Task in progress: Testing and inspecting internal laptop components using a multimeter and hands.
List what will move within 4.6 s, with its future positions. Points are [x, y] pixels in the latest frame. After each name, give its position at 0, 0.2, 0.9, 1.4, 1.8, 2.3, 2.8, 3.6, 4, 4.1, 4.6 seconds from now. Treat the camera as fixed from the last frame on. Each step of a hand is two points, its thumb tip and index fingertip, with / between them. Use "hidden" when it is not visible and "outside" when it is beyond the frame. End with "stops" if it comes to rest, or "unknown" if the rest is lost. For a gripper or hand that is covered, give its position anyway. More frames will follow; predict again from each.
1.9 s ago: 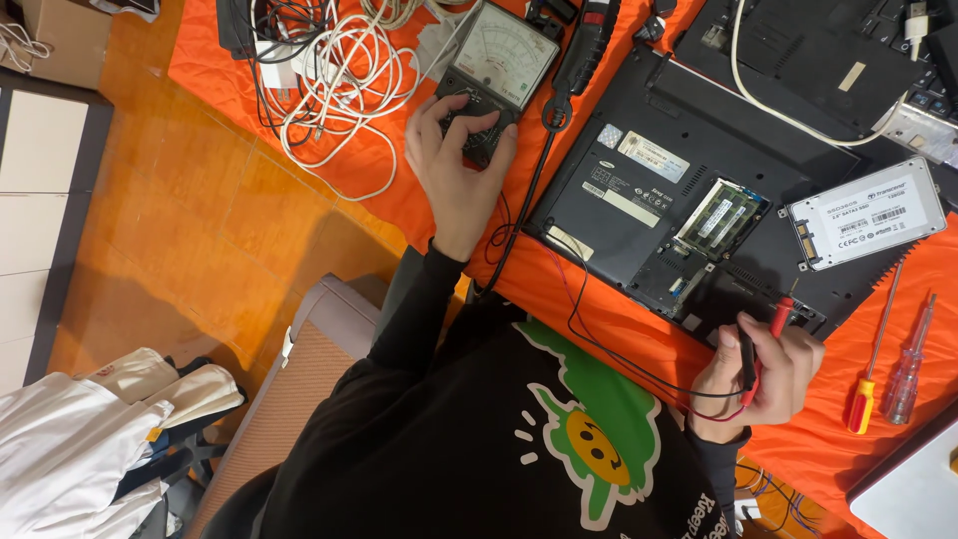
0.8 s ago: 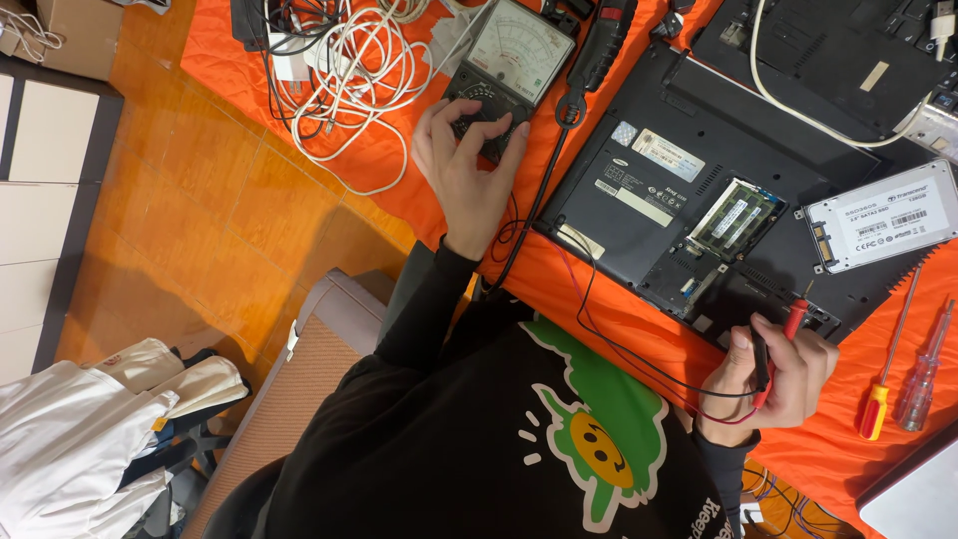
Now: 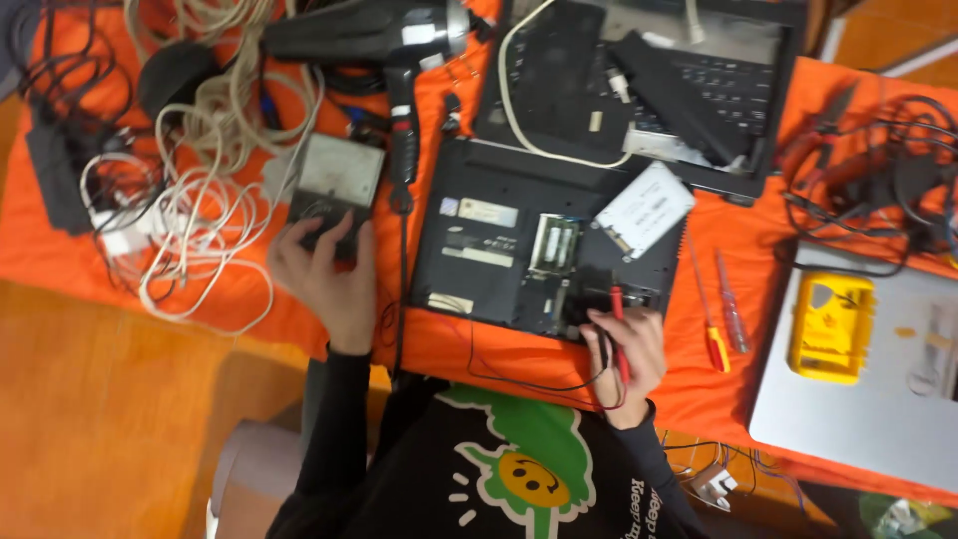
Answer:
red multimeter probe: [618, 322] [616, 320] [607, 320] [598, 318] [611, 318] [609, 327] stops
black multimeter probe: [602, 347] [597, 345] [581, 339] [581, 331] [569, 299] [554, 258] [544, 237] [551, 223] stops
left hand: [367, 228]/[350, 221] [367, 226]/[350, 221] [365, 224]/[345, 216] [533, 330]/[553, 283] [579, 322]/[597, 309] [563, 268]/[566, 259] [556, 250]/[558, 247] [556, 243]/[559, 242] stops
right hand: [581, 324]/[598, 316] [579, 322]/[595, 314] [576, 324]/[586, 309] [578, 321]/[584, 304] [591, 315]/[600, 297] [588, 318]/[593, 303] [600, 314]/[593, 312] stops

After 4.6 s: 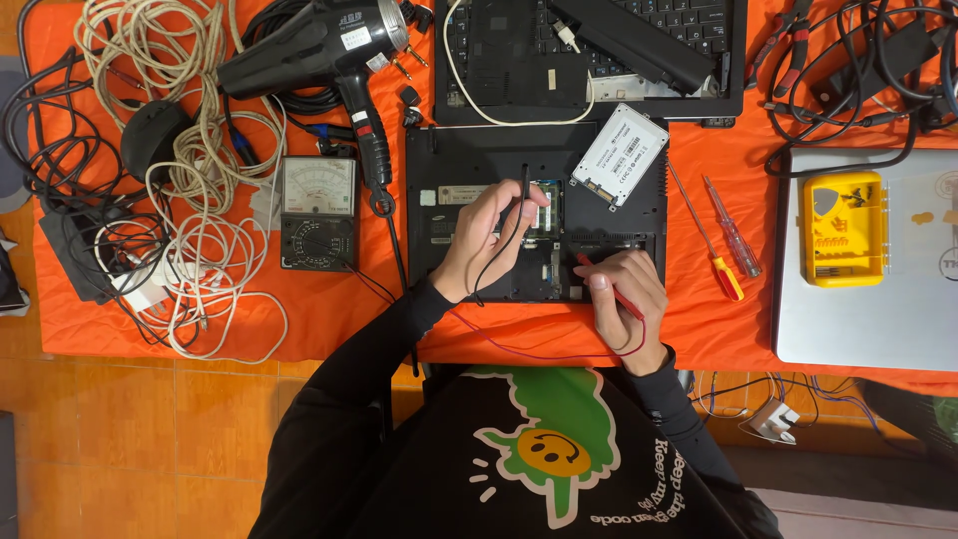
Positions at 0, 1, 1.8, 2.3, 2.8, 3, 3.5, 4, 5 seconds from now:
red multimeter probe: [611, 286] [611, 288] [614, 289] [593, 306] [583, 306] [579, 311] [614, 301] [590, 283] [178, 162]
black multimeter probe: [525, 184] [528, 187] [530, 180] [564, 222] [579, 221] [580, 227] [589, 238] [427, 216] [158, 180]
left hand: [533, 203]/[539, 201] [536, 205]/[542, 203] [542, 198]/[541, 195] [562, 239]/[560, 237] [569, 244]/[573, 236] [574, 250]/[567, 236] [579, 273]/[586, 259] [567, 298]/[591, 288] [167, 173]/[125, 157]
right hand: [594, 269]/[587, 272] [592, 271]/[586, 273] [605, 271]/[592, 281] [572, 285]/[569, 298] [566, 287]/[561, 295] [564, 290]/[561, 300] [598, 278]/[595, 282] [583, 292]/[574, 253] [700, 200]/[704, 170]

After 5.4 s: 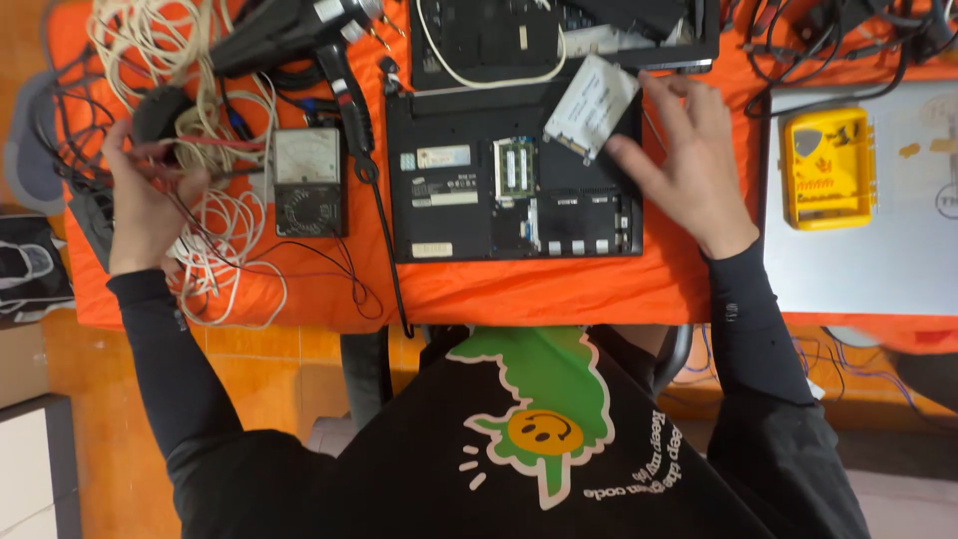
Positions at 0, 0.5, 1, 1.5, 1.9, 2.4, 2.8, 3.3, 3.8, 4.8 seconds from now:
red multimeter probe: [177, 144] [197, 147] [226, 152] stops
black multimeter probe: [162, 169] [200, 180] [249, 194] stops
silver SSD with white label: [590, 108] [606, 124] [556, 105] [515, 101] [519, 113] [521, 117] [526, 142] stops
left hand: [192, 171]/[125, 123] [335, 152]/[295, 83] [562, 144]/[536, 61] [532, 138]/[496, 63] [526, 138]/[483, 55] [526, 142]/[490, 76] [521, 142]/[510, 85] [523, 147]/[522, 97] [524, 148]/[524, 96] [521, 150]/[525, 90]
right hand: [614, 147]/[649, 79] [588, 164]/[629, 83] [546, 148]/[573, 67] [557, 144]/[558, 87] [542, 161]/[550, 93] [538, 169]/[542, 99] [520, 209]/[540, 91] [508, 207]/[545, 75] stops

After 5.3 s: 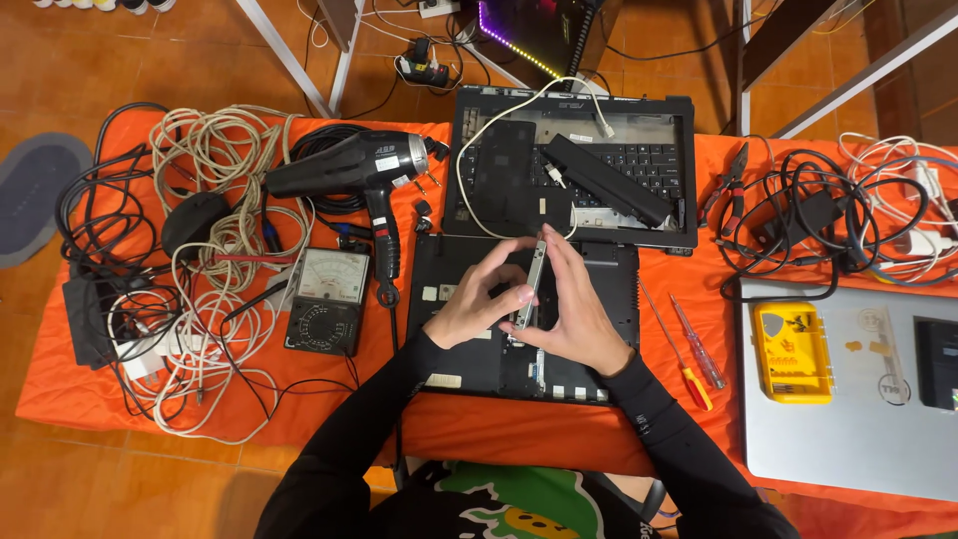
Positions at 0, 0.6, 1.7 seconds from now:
left hand: [530, 291]/[536, 242] [532, 292]/[529, 236] [530, 296]/[514, 232]
right hand: [505, 333]/[550, 233] [512, 329]/[547, 241] [520, 318]/[538, 243]

